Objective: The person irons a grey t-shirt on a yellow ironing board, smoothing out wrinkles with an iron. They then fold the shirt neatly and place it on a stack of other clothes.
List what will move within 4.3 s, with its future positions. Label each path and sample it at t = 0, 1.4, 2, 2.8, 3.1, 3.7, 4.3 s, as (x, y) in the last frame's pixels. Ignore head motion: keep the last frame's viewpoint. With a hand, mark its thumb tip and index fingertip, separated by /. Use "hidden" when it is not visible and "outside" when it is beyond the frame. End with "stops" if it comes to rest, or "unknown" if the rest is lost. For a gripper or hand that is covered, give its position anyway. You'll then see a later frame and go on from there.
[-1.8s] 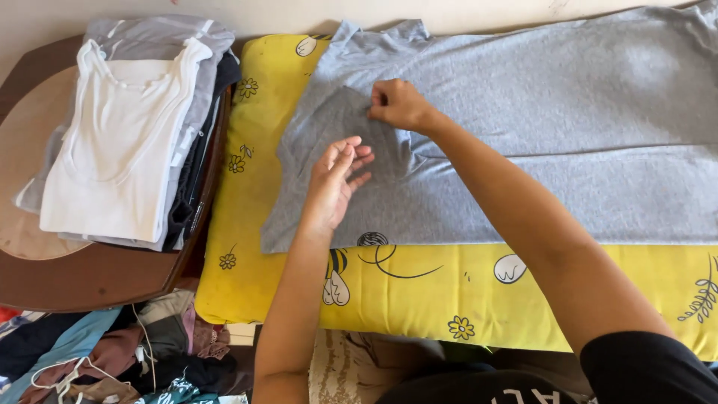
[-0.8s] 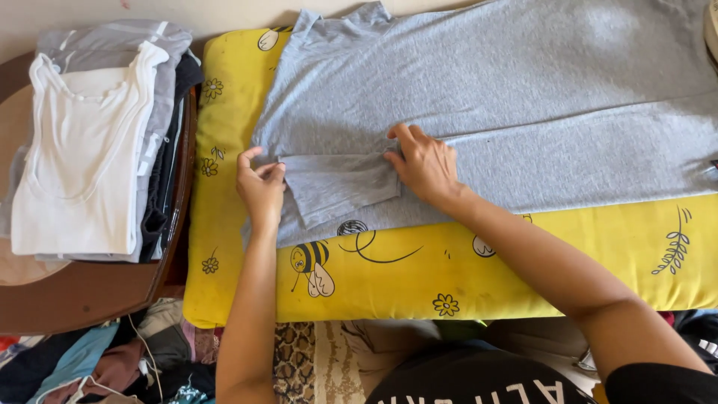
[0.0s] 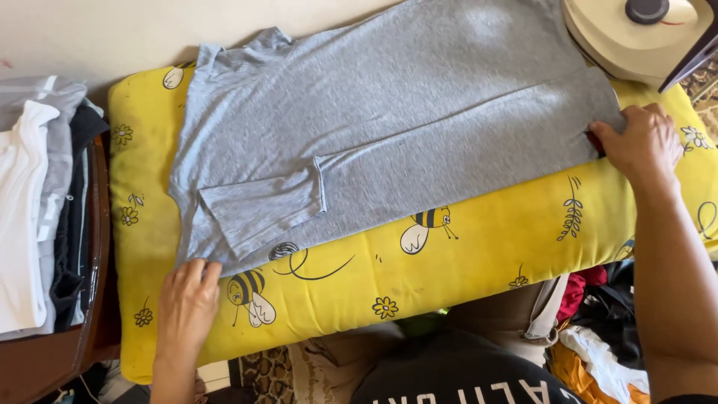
grey t-shirt: (409, 129) (411, 183) (418, 208) (425, 218) (422, 223) (420, 223) (424, 210)
left hand: (211, 284)/(216, 266) (230, 100)/(197, 84) (211, 197)/(193, 197) (238, 287)/(228, 280) (213, 260)/(214, 252) (192, 191)/(191, 180) (186, 218)/(182, 195)
right hand: (593, 121)/(622, 123) (542, 26)/(505, 3) (641, 65)/(637, 48) (669, 178)/(648, 155) (630, 99)/(632, 105) (554, 102)/(558, 105) (255, 272)/(236, 223)

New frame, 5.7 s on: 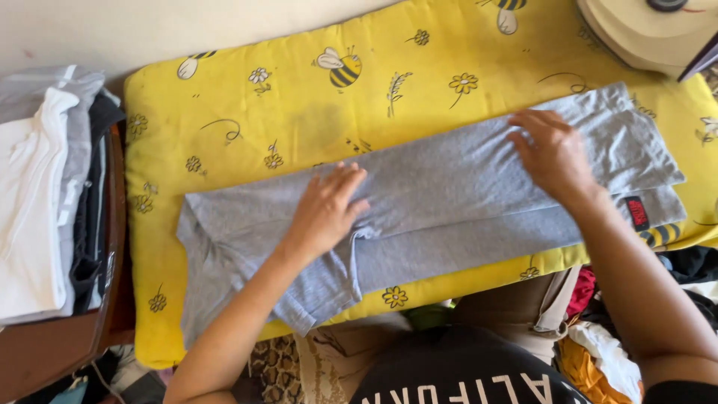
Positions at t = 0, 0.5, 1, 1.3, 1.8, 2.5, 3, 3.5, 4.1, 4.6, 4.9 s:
grey t-shirt: (432, 208) (425, 220) stops
cream and purple iron: (651, 25) (640, 18) (535, 91) (439, 190) (439, 216) (497, 225) (558, 217) (646, 125) (662, 117) (583, 14) (595, 17)
left hand: (364, 208)/(359, 172) (375, 273)/(380, 212) (342, 262)/(347, 254) (339, 211)/(325, 187) (325, 205)/(311, 176) (326, 205)/(317, 171) (392, 196)/(379, 158) (392, 196)/(382, 156) (390, 197)/(379, 157) (381, 197)/(376, 161) (273, 268)/(298, 249)
right hand: (511, 134)/(510, 122) outside (484, 97)/(497, 67) (411, 189)/(427, 164) (415, 226)/(428, 195) (462, 232)/(478, 199) (525, 217)/(537, 195) (602, 86)/(656, 77) (638, 97)/(683, 74) outside (436, 165)/(431, 142)

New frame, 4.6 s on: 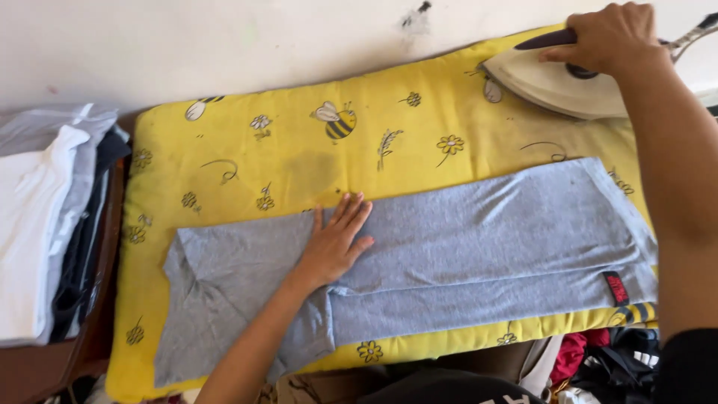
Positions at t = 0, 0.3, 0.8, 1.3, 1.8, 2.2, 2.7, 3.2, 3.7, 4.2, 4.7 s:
grey t-shirt: (409, 264) (409, 264) (404, 257) (418, 249) (413, 251) (416, 253) (425, 249) (416, 247) (405, 244) (397, 249) (398, 247)
cream and purple iron: (572, 79) (589, 78) stops
left hand: (369, 237)/(367, 201) (258, 298)/(284, 282) (264, 371)/(266, 366) (197, 218)/(221, 222) (223, 318)/(195, 253) (245, 306)/(224, 260) (518, 261)/(497, 213) (481, 179)/(500, 157) (319, 234)/(312, 210) (323, 252)/(278, 207) (368, 285)/(348, 238)
right hand: (539, 53)/(583, 38) (422, 212)/(418, 189) (317, 338)/(331, 334) (291, 233)/(292, 198) (313, 262)/(296, 229) (497, 206)/(526, 181) (645, 175)/(650, 176) unknown

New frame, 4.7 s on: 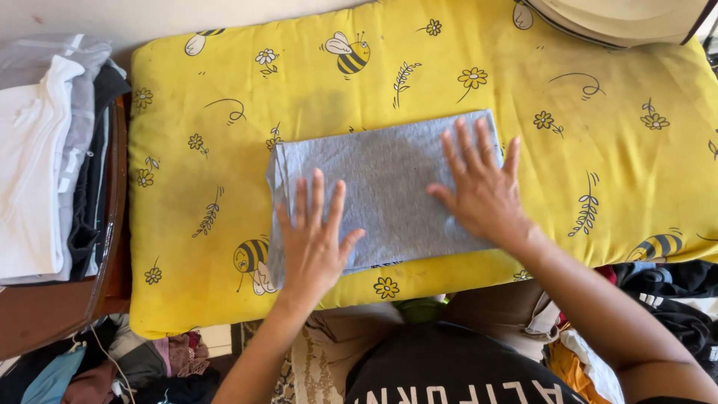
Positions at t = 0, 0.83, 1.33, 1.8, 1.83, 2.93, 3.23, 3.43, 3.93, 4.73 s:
grey t-shirt: (387, 191) (408, 178) (422, 148) stops
cream and purple iron: (617, 18) (617, 18) (617, 18) outside outside (411, 187) (462, 127) (473, 186) (525, 78) (586, 149)
left hand: (357, 229)/(336, 182) (322, 110)/(303, 114) (398, 104)/(371, 78) (375, 222)/(355, 181) (376, 232)/(355, 191) (336, 259)/(326, 224) (347, 157)/(348, 123) (373, 123)/(357, 96) (357, 113)/(340, 85) (340, 108)/(328, 83)
right hand: (430, 184)/(449, 134) (499, 89)/(517, 86) (485, 104)/(511, 65) outside outside (399, 206)/(419, 170) (438, 120)/(471, 97) (461, 200)/(479, 167) (492, 48)/(551, 44) (577, 146)/(612, 130)

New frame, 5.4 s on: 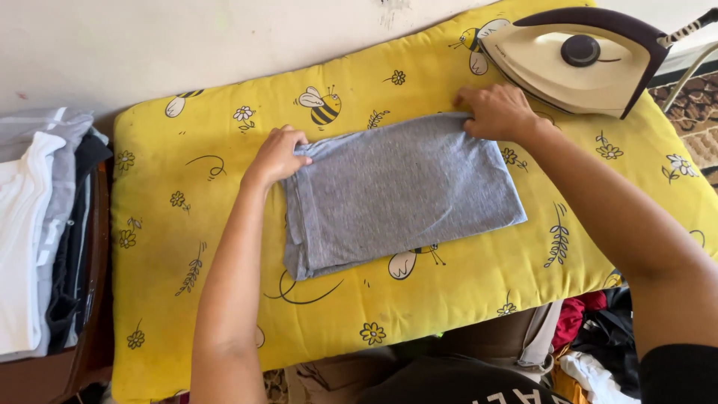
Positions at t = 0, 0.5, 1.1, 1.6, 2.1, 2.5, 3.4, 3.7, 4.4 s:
grey t-shirt: (402, 193) (394, 114) (403, 195) stops
cream and purple iron: (574, 62) (574, 62) (567, 69) (382, 164) (339, 163) (462, 202) (461, 186) (518, 133) (612, 142)
left hand: (309, 162)/(305, 151) (256, 181)/(271, 190) (283, 158)/(277, 157) (289, 147)/(275, 138) (276, 192)/(263, 185) (308, 262)/(274, 223) (365, 189)/(343, 155) (363, 187)/(343, 156) (322, 211)/(301, 180)
right hand: (467, 128)/(462, 106) (558, 111)/(553, 123) (555, 43)/(583, 23) (353, 147)/(379, 127) (306, 143)/(340, 122) (447, 189)/(474, 166) (438, 155)/(479, 145) (489, 106)/(525, 89) (583, 127)/(614, 108)

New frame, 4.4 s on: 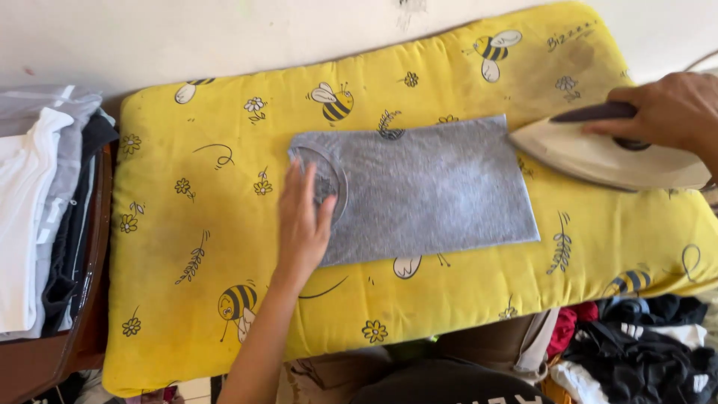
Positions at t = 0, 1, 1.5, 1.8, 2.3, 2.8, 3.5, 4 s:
grey t-shirt: (415, 191) (420, 190) (31, 173) outside (48, 209) (36, 221) (28, 204) (28, 204)
cream and purple iron: (617, 148) (536, 29) stops
left hand: (331, 199)/(312, 168) (340, 249)/(324, 241) outside unknown
right hand: (588, 134)/(618, 118) (336, 157)/(335, 133) (134, 52)/(121, 16) outside (56, 99)/(62, 86) (61, 96)/(72, 77) (445, 170)/(451, 155) (620, 327)/(632, 340)

